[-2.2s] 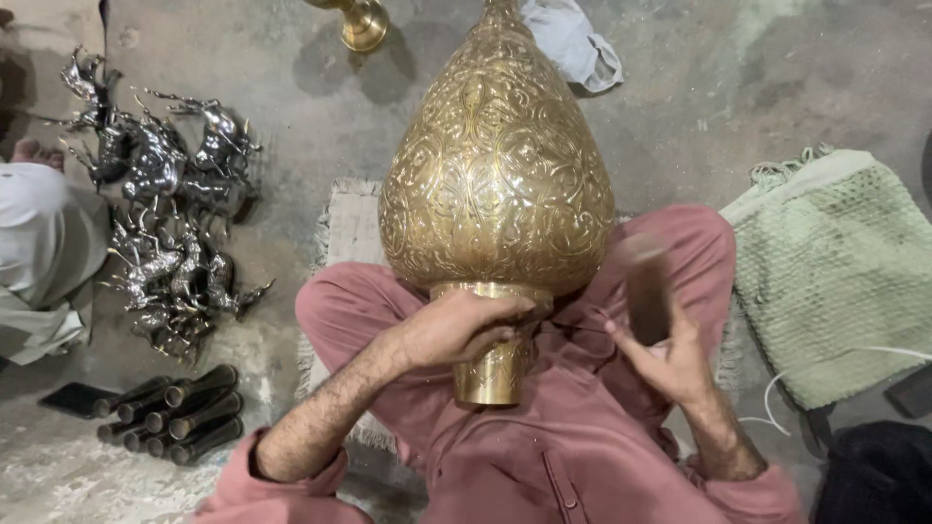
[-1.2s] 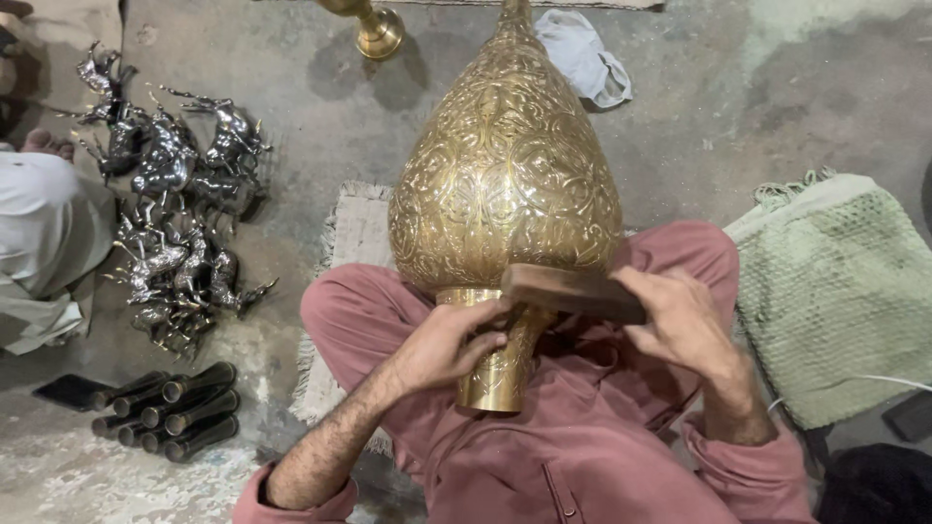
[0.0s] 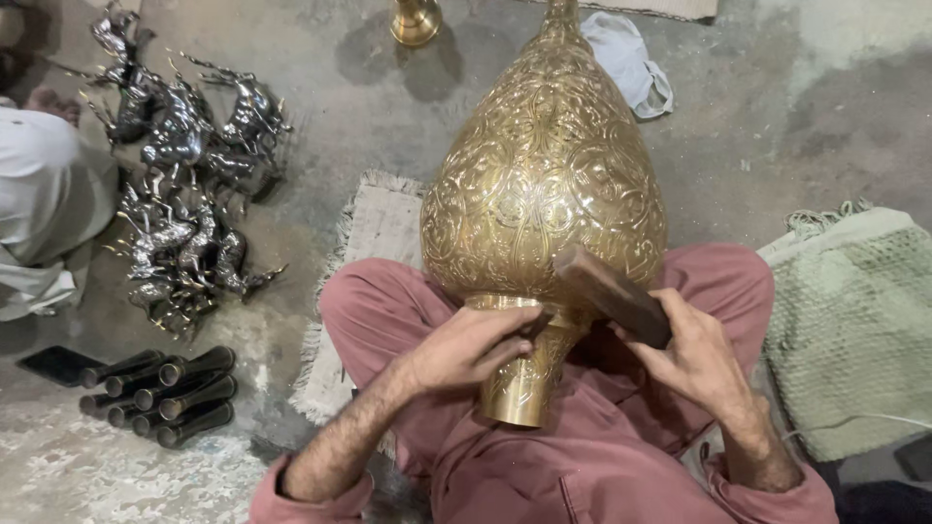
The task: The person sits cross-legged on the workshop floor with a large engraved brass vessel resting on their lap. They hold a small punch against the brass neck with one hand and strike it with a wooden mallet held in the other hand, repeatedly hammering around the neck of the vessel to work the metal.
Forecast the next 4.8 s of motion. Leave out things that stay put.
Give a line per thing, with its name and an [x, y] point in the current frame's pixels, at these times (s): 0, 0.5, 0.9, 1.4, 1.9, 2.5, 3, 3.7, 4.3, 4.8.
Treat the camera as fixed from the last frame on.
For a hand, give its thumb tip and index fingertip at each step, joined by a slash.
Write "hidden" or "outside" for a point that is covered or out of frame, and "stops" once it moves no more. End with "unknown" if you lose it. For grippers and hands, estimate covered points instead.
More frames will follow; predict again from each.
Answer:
wooden mallet stick: [622, 301] [680, 323] [690, 307] [650, 303] [638, 302] [626, 286] [553, 242] [547, 264] [514, 259] [517, 259]
small metal punch: [534, 326] [559, 341] [557, 333] [553, 325] [560, 328] [533, 320] [513, 319] [503, 345] stops
left hand: [527, 348]/[545, 310] [545, 360]/[570, 331] [548, 356]/[570, 325] [551, 347]/[564, 311] [554, 351]/[570, 319] [531, 339]/[528, 300] [526, 343]/[514, 316] [525, 352]/[508, 342] [524, 355]/[508, 345] [523, 359]/[508, 346]
right hand: [629, 341]/[642, 298] [678, 360]/[685, 322] [679, 346]/[687, 304] [685, 339]/[671, 285] [675, 330]/[656, 293] [648, 305]/[634, 278] [552, 238]/[543, 221] [522, 280]/[523, 252] [531, 263]/[519, 239] [534, 258]/[520, 237]

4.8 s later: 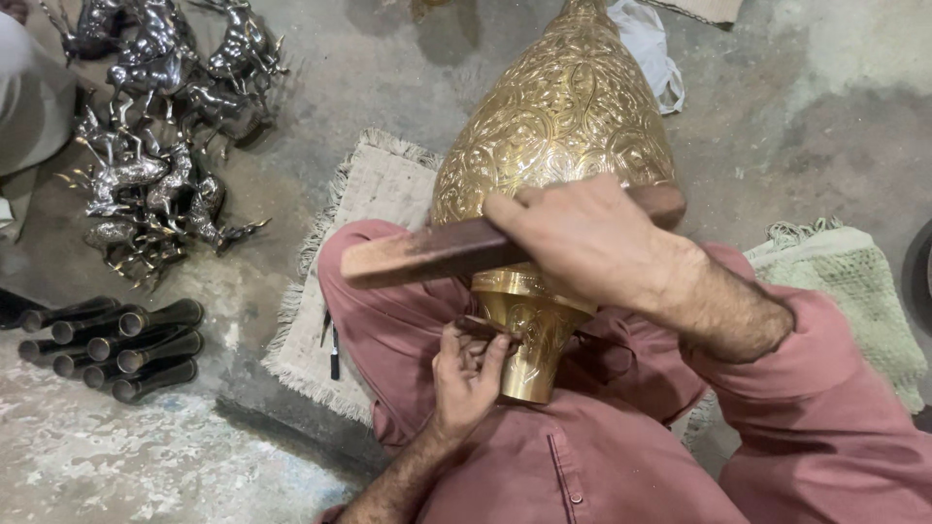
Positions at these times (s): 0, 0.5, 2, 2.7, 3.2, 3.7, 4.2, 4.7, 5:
wooden mallet stick: [513, 239] [568, 248] [570, 242] [580, 235] [603, 257] [606, 261] [607, 251] [656, 295] [603, 282]
small metal punch: [484, 329] [488, 324] [486, 326] [494, 304] [502, 302] [509, 307] [477, 293] [494, 321] [480, 316]
left hand: [500, 339]/[486, 325] [504, 336]/[488, 322] [499, 334]/[488, 322] [500, 329]/[497, 300] [507, 323]/[505, 299] [511, 331]/[506, 303] [484, 309]/[484, 282] [503, 344]/[499, 316] [489, 336]/[484, 304]
right hand: [529, 240]/[518, 217] [561, 251]/[549, 225] [544, 252]/[539, 230] [599, 244]/[573, 222] [620, 253]/[592, 237] [614, 277]/[609, 249] [634, 273]/[623, 240] [615, 323]/[632, 304] [616, 307]/[619, 267]

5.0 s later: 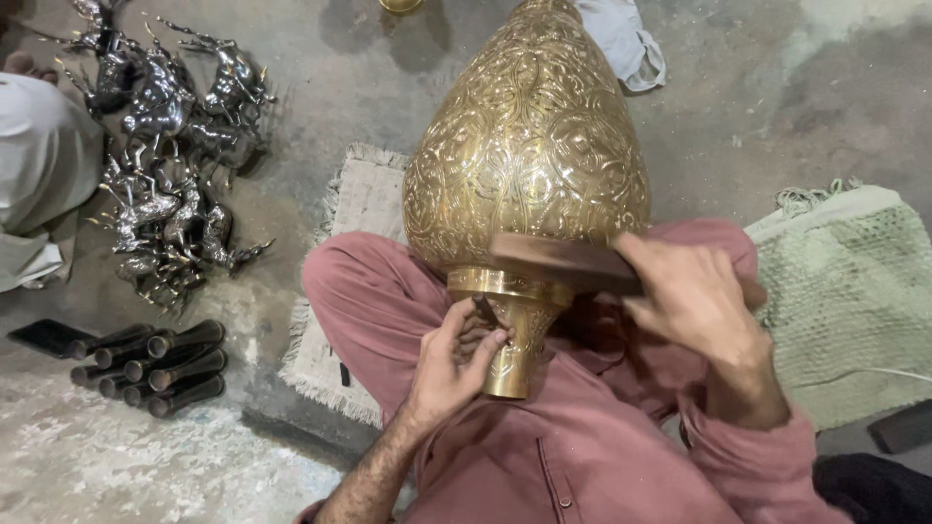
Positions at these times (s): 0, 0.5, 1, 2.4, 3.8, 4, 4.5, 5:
wooden mallet stick: [612, 269] [550, 262] [506, 311] [511, 266] [607, 249] [588, 248] [532, 284] [556, 266]
small metal punch: [488, 314] [471, 330] hidden [460, 349] [466, 330] [462, 344] [467, 347] [472, 350]
left hand: [498, 334]/[490, 302] [488, 338]/[474, 319] [483, 362]/[474, 342] [481, 350]/[468, 335] [482, 340]/[473, 322] [481, 352]/[469, 336] [484, 360]/[455, 331] [488, 360]/[472, 344]
right hand: [628, 294]/[626, 253] [549, 268]/[529, 246] [532, 314]/[505, 291] [515, 262]/[511, 238] [616, 255]/[595, 228] [585, 260]/[568, 232] [533, 291]/[516, 264] [572, 267]/[555, 244]

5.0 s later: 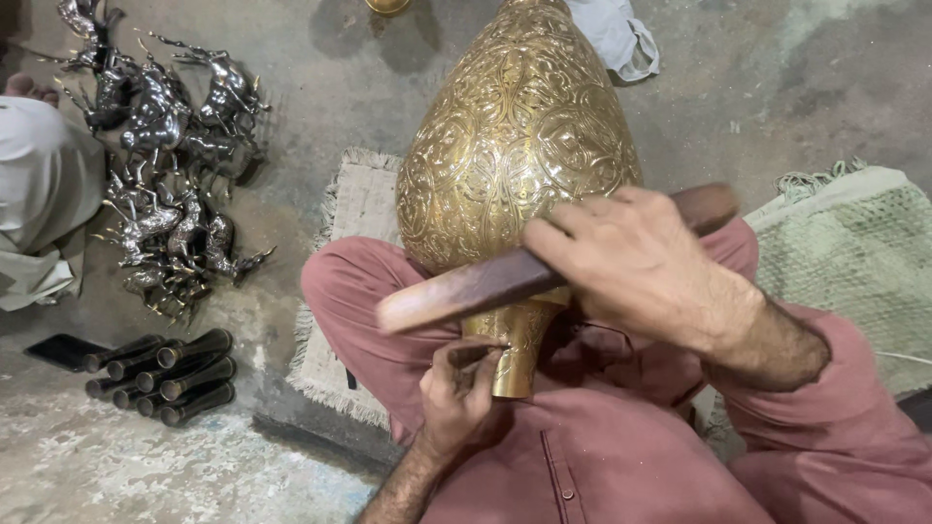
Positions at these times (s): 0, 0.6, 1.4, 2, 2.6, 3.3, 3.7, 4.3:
wooden mallet stick: [556, 262] [575, 292] [604, 289] [609, 305] [641, 360] [669, 427] [657, 368] [654, 399]
small metal punch: [478, 348] [484, 334] [493, 314] [520, 323] [539, 349] [562, 393] [558, 362] [552, 372]
left hand: [493, 357]/[477, 342] [497, 359]/[496, 343] [487, 340]/[494, 306] [509, 345]/[530, 313] [527, 364]/[558, 346] [531, 380]/[571, 383] [539, 371]/[575, 359] [535, 380]/[579, 374]
right hand: [572, 262]/[554, 240] [552, 304]/[541, 275] [592, 330]/[611, 295] [635, 338]/[636, 288] [680, 378]/[680, 337] [650, 430]/[700, 392] [659, 389]/[683, 353] [674, 401]/[681, 378]

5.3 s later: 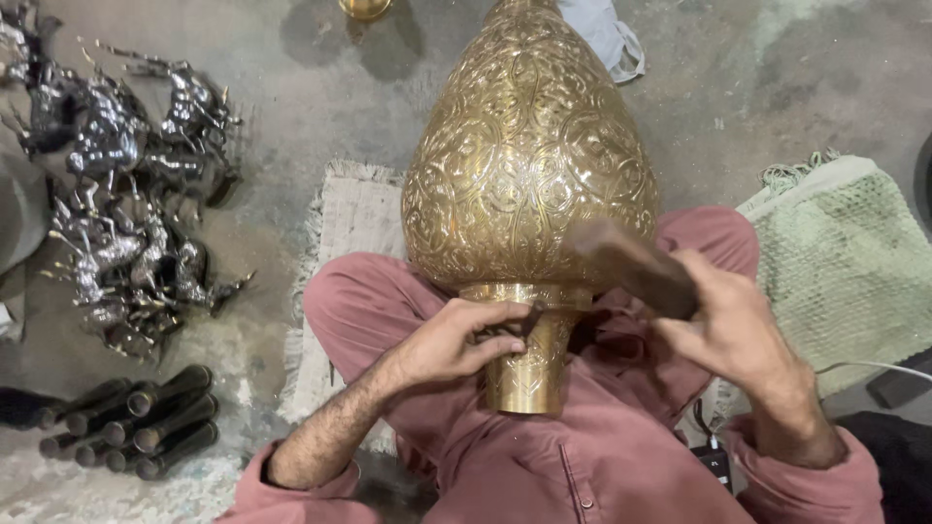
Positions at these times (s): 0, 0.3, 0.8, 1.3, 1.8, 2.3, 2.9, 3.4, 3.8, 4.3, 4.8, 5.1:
wooden mallet stick: [641, 272] [640, 305] [722, 321] [691, 341] [616, 282] [605, 283] [604, 253] [596, 256] [599, 255] [588, 274] [591, 267] [649, 274]
small metal punch: [529, 322] [528, 332] [562, 346] [560, 345] [512, 315] [510, 323] [511, 313] [516, 312] [508, 311] [509, 317] [503, 306] [482, 316]
left hand: [517, 348]/[530, 313] [524, 359]/[540, 329] [534, 363]/[569, 341] [531, 362]/[559, 339] [514, 346]/[520, 313] [512, 346]/[505, 327] [508, 342]/[513, 305] [517, 345]/[515, 305] [512, 341]/[508, 306] [514, 341]/[508, 315] [501, 327]/[507, 305] [490, 340]/[495, 317]
right hand: [657, 315]/[655, 272] [662, 323]/[656, 287] [660, 339]/[677, 323] [683, 359]/[675, 316] [644, 312]/[642, 273] [632, 299]/[617, 272] [632, 283]/[617, 248] [627, 299]/[610, 235] [614, 290]/[604, 249] [641, 292]/[606, 256] [647, 295]/[622, 252] [608, 319]/[612, 295]

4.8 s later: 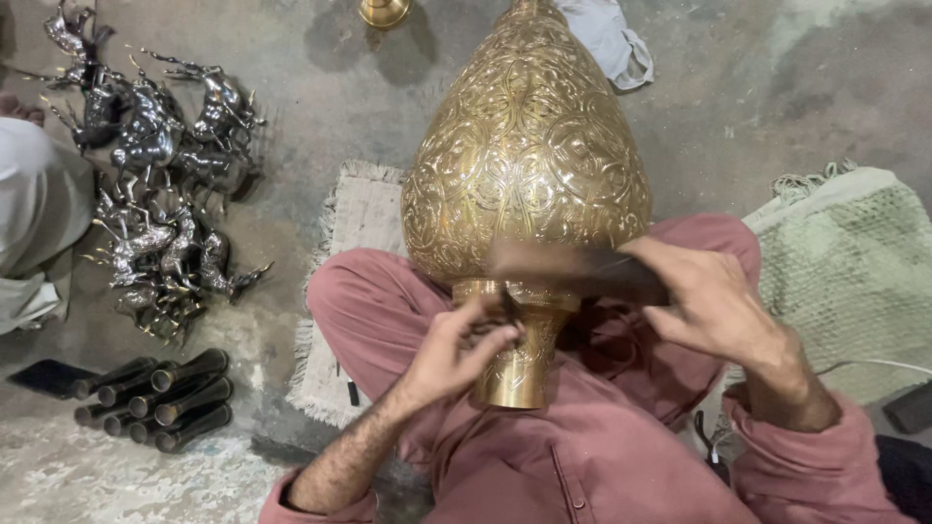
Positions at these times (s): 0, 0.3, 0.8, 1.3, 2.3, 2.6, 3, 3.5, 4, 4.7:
wooden mallet stick: [600, 274] [660, 283] [603, 283] [608, 296] [659, 274] [628, 315] [633, 344] [641, 364] [648, 318] [638, 320]
small metal punch: [510, 309] [488, 317] [515, 317] [531, 326] [543, 331] [549, 334] [550, 351] [553, 373] [560, 355] [544, 339]
left hand: [507, 329]/[513, 308] [495, 341]/[501, 318] [509, 347]/[517, 307] [524, 349]/[536, 311] [531, 353]/[546, 317] [531, 356]/[553, 329] [533, 365]/[549, 350] [524, 378]/[557, 368] [535, 368]/[571, 349] [530, 358]/[546, 339]
right hand: [656, 303]/[632, 260] [617, 327]/[622, 302] [627, 318]/[633, 285] [650, 323]/[639, 283] [641, 330]/[642, 296] [672, 347]/[667, 311] [669, 370]/[670, 333] [671, 368]/[673, 341] [639, 352]/[653, 320] [675, 343]/[672, 311]

